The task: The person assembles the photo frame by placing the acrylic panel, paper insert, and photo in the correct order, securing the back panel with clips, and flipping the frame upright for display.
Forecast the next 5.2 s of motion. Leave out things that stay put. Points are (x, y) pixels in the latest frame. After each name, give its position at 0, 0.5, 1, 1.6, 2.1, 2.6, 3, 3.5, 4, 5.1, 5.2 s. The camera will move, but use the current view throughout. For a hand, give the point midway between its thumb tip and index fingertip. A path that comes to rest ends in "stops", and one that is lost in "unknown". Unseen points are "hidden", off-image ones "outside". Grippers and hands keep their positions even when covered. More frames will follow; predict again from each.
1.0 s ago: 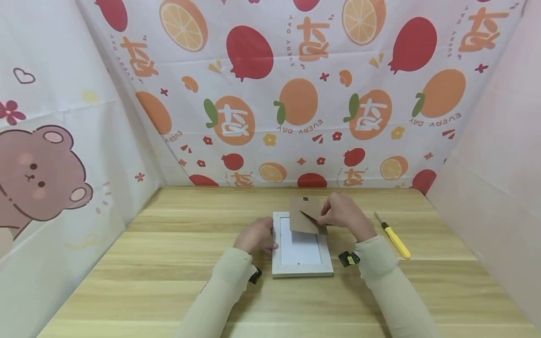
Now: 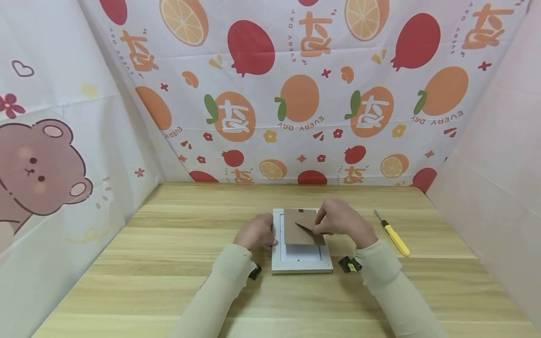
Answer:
right hand: (300, 231) (301, 233) (300, 234) (300, 238) (300, 238) (297, 239) (298, 240) (297, 242) (297, 243) stops

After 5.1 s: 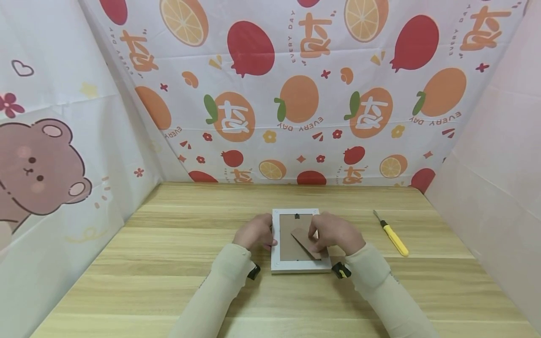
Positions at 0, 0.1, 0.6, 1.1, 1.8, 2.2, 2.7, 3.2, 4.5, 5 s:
right hand: (298, 248) (298, 247) (297, 248) (296, 248) (297, 248) (297, 248) (296, 247) (296, 248) (296, 247) (347, 219)

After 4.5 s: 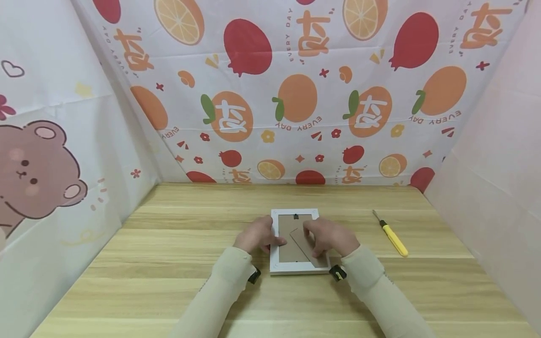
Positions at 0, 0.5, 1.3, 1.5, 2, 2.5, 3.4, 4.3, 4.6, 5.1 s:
yellow-handled screwdriver: (390, 233) (390, 233) (390, 233) (391, 234) (387, 228) (372, 222) (348, 219) (345, 220) stops
right hand: (295, 248) (346, 219) (375, 229) (375, 230) (365, 225) (347, 222) (320, 226) (316, 228) stops

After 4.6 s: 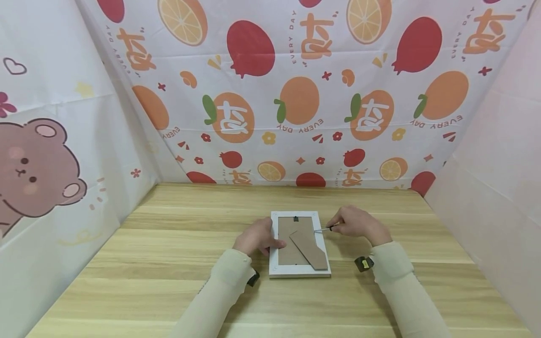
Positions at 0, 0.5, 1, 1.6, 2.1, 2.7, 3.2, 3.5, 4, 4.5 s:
yellow-handled screwdriver: (345, 223) (344, 222) (343, 223) (342, 222) (341, 222) (339, 222) (335, 223) (331, 226) (333, 226) (334, 217)

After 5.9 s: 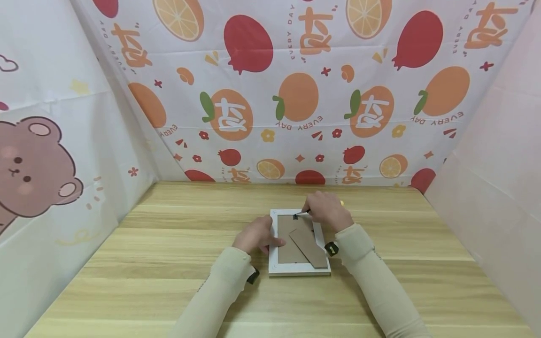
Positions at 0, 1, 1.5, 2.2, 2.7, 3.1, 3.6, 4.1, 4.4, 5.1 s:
yellow-handled screwdriver: (320, 208) (321, 209) (321, 210) (319, 211) (324, 205) (315, 211) (306, 219) stops
right hand: (291, 214) (293, 215) (291, 218) (290, 218) (294, 213) (284, 222) (276, 231) stops

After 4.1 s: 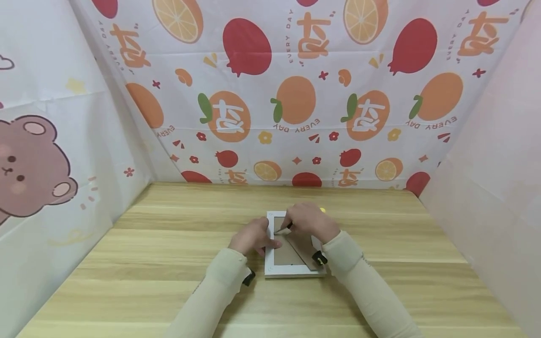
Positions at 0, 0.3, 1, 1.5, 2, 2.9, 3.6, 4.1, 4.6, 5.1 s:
yellow-handled screwdriver: (301, 221) (301, 221) (301, 221) (302, 221) (302, 221) (303, 222) (305, 223) (306, 224) (306, 220) (321, 221)

